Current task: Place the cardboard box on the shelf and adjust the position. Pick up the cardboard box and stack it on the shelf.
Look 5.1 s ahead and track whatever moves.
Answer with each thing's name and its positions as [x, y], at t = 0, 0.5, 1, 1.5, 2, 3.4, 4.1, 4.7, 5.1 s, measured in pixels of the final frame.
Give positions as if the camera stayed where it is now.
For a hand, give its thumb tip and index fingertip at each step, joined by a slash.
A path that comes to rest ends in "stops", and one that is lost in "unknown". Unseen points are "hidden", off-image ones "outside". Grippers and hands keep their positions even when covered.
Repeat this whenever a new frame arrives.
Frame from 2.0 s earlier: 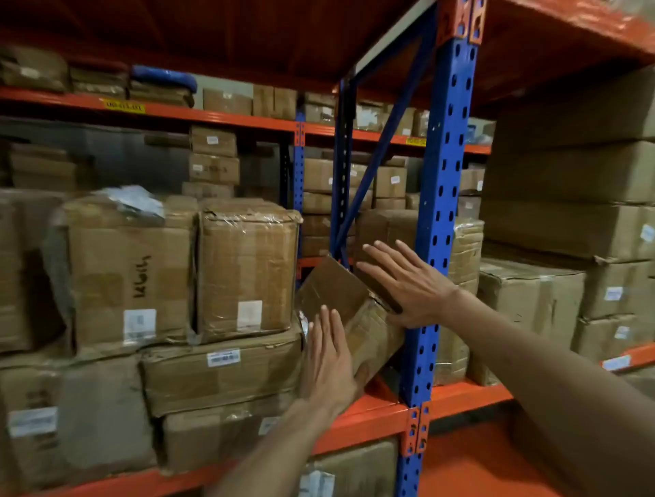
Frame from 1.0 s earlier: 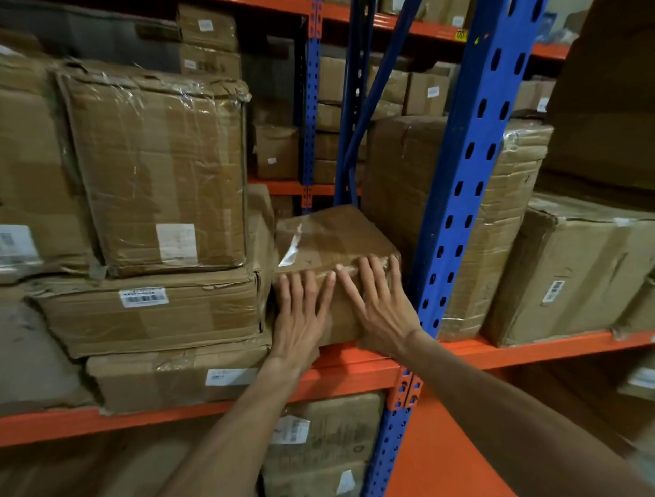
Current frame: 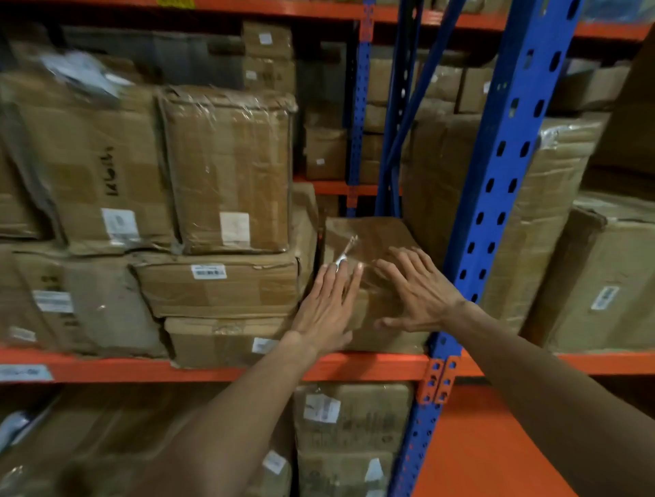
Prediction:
brown box with torn white label: [370, 285] [369, 312] stops
glossy taped box with white label: [230, 172] [230, 172] [250, 165] [308, 172] [376, 228] [377, 254] stops
box marked lebih: [97, 164] [97, 164] [97, 164] [97, 164] [97, 164] [134, 177] [161, 161] [397, 150] [391, 148]
left hand: [351, 330]/[355, 261] [252, 199]/[145, 133] [261, 217]/[179, 163] [285, 203]/[256, 139] [345, 243]/[349, 191] [183, 220]/[19, 191] [171, 229]/[54, 128] [350, 191]/[384, 67] [355, 191]/[390, 80]
right hand: [377, 323]/[381, 264] [272, 184]/[240, 83] [236, 131]/[262, 75] [337, 150]/[374, 139] [394, 217]/[415, 155] [154, 154]/outside [196, 162]/[67, 81] [430, 211]/[438, 69] [424, 203]/[438, 74]

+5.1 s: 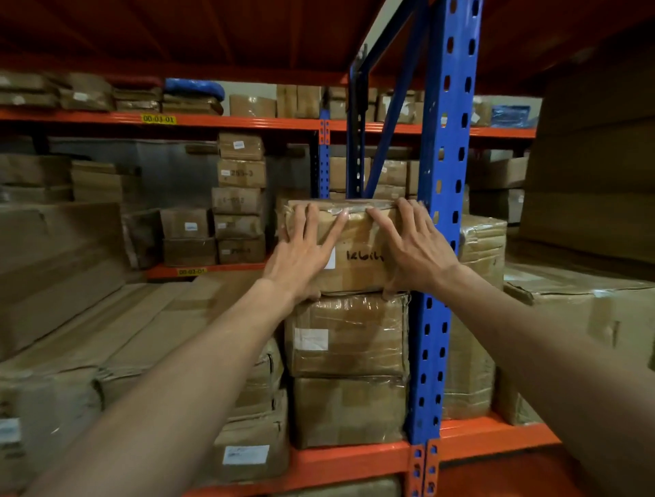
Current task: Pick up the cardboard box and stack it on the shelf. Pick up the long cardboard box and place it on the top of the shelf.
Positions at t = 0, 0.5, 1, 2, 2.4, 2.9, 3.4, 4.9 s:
long creased cardboard box: [56, 272] [56, 272] [56, 272] [56, 274] [141, 262] [245, 294] [250, 295] hidden
left hand: [320, 290]/[338, 207] [311, 299]/[333, 222] [74, 293]/outside [4, 336]/outside [65, 332]/[1, 235] [175, 370]/[179, 270] [182, 360]/[191, 273] outside
right hand: [380, 298]/[374, 202] [370, 307]/[374, 204] [151, 293]/[122, 192] outside [98, 301]/[51, 208] [218, 367]/[228, 266] [235, 362]/[240, 268] outside

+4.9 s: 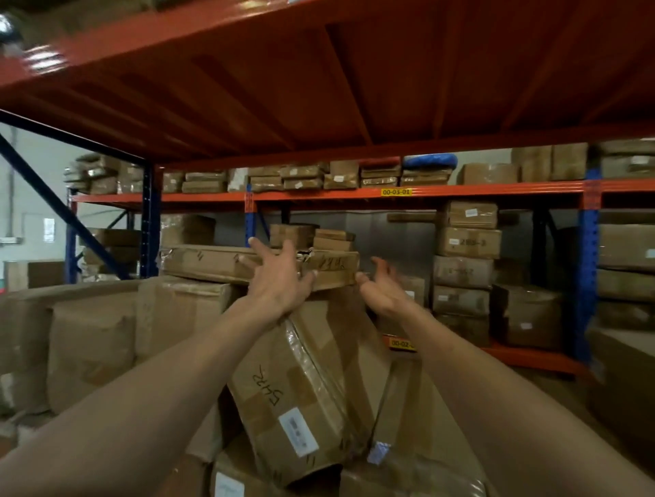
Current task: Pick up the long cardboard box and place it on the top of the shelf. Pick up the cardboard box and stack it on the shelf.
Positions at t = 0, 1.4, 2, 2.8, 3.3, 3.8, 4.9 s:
flat box marked 6492: [261, 266] outside outside outside outside stops
box marked 5472: [307, 384] [307, 384] [307, 384] [307, 384] [307, 384] [292, 386] [418, 385]
left hand: [316, 272]/[291, 245] [635, 286]/[608, 277] outside outside [550, 347]/[457, 321] [286, 438]/[254, 413] [386, 368]/[384, 327]
right hand: [357, 271]/[371, 256] outside outside outside outside [286, 349]/[289, 305] [490, 309]/[495, 308]

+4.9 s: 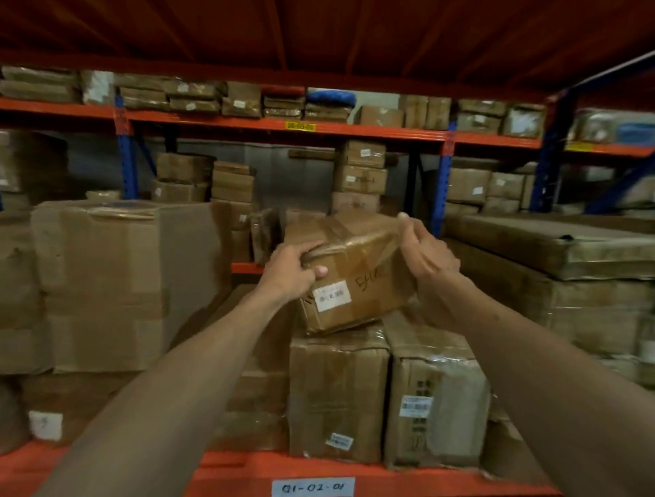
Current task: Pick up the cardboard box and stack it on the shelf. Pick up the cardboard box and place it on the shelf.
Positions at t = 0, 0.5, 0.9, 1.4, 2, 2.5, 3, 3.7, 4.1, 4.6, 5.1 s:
box marked 5472: [353, 275] [365, 281] [431, 294] [476, 305] [490, 302] [344, 295] stops
box marked 3503: [123, 285] [123, 285] [123, 285] [123, 285] [123, 285] [123, 285] [129, 287] [200, 280] [226, 289] [221, 306] [222, 304]
left hand: [328, 267]/[325, 238] [352, 238]/[325, 247] [417, 250]/[387, 252] [475, 315]/[425, 249] [467, 314]/[430, 254] [262, 280]/[185, 217] [164, 309]/[54, 274] [164, 302]/[111, 270] [181, 298]/[143, 260] [180, 313]/[153, 264] [183, 317]/[156, 266]
right hand: [403, 216]/[402, 219] [406, 242]/[422, 247] [487, 255]/[494, 263] [502, 269]/[495, 274] [499, 263]/[490, 271] [314, 231]/[323, 205] [99, 241]/[109, 197] [224, 265]/[263, 241] [259, 291]/[291, 271] [250, 299]/[293, 256] [236, 283]/[269, 263]

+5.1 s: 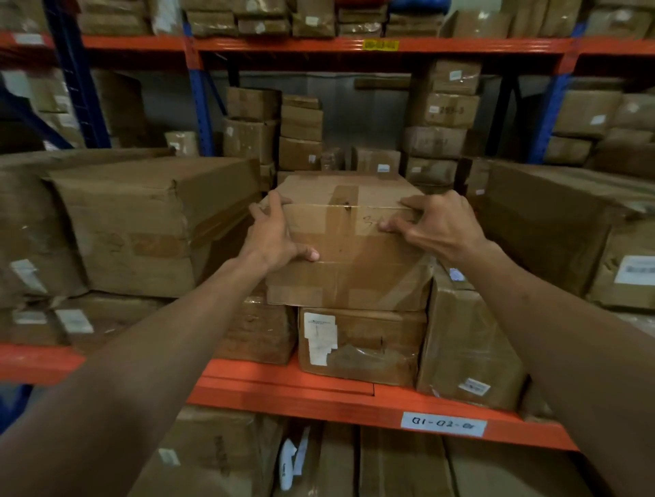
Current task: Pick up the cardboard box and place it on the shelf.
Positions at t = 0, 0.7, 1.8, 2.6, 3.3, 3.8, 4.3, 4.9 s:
box marked 3503: [348, 244] [264, 234] stops
box marked 4028: [148, 225] [148, 225] [173, 202] [190, 224] [211, 229] [204, 214] stops
low cardboard box with crumpled label: [36, 225] [36, 225] [36, 225] [36, 225] [36, 225] [36, 225] [34, 225] [98, 235]
left hand: [319, 255]/[288, 202] [212, 249]/[138, 170] [142, 229]/[113, 191] [141, 164]/[147, 184] [158, 161]/[179, 187] [74, 202]/outside [67, 251]/outside [70, 294]/[71, 225]
right hand: [380, 221]/[404, 200] [276, 192]/[283, 158] [189, 211]/[231, 180] [230, 163]/[244, 169] [249, 167]/[272, 179] [126, 151]/[138, 101] [42, 204]/outside [101, 284]/[112, 226]

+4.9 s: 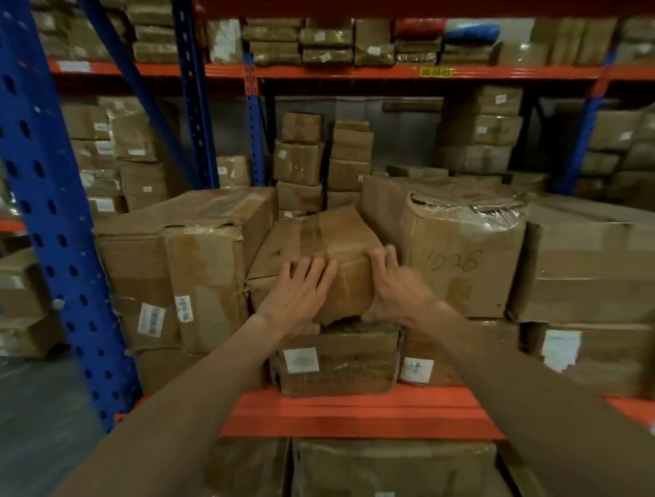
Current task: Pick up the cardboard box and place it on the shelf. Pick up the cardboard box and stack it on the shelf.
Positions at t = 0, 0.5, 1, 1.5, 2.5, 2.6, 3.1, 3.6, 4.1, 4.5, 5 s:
low cardboard box with crumpled label: [317, 266] [322, 276] [318, 301] stops
slim taped box with barcode: [213, 277] [213, 277] [213, 277] [214, 287] [196, 304] [197, 299] [195, 225] [321, 225] [329, 237] [325, 236] [321, 229]
left hand: [317, 331]/[326, 257] [307, 325]/[305, 266] [298, 292]/[286, 258] [249, 332]/[172, 325] [203, 334]/[175, 343] [202, 333]/[181, 342] [201, 253]/[158, 268] [312, 229]/[257, 181] [325, 250]/[282, 200] [324, 252]/[272, 194] [309, 261]/[254, 212]
right hand: [361, 318]/[368, 256] [370, 333]/[373, 271] [323, 271]/[314, 218] [206, 288]/[151, 229] [205, 315]/[131, 243] [205, 308]/[136, 241] [202, 222]/[121, 108] [337, 245]/[398, 158] [352, 258]/[367, 193] [355, 263]/[360, 203] [362, 266]/[365, 197]

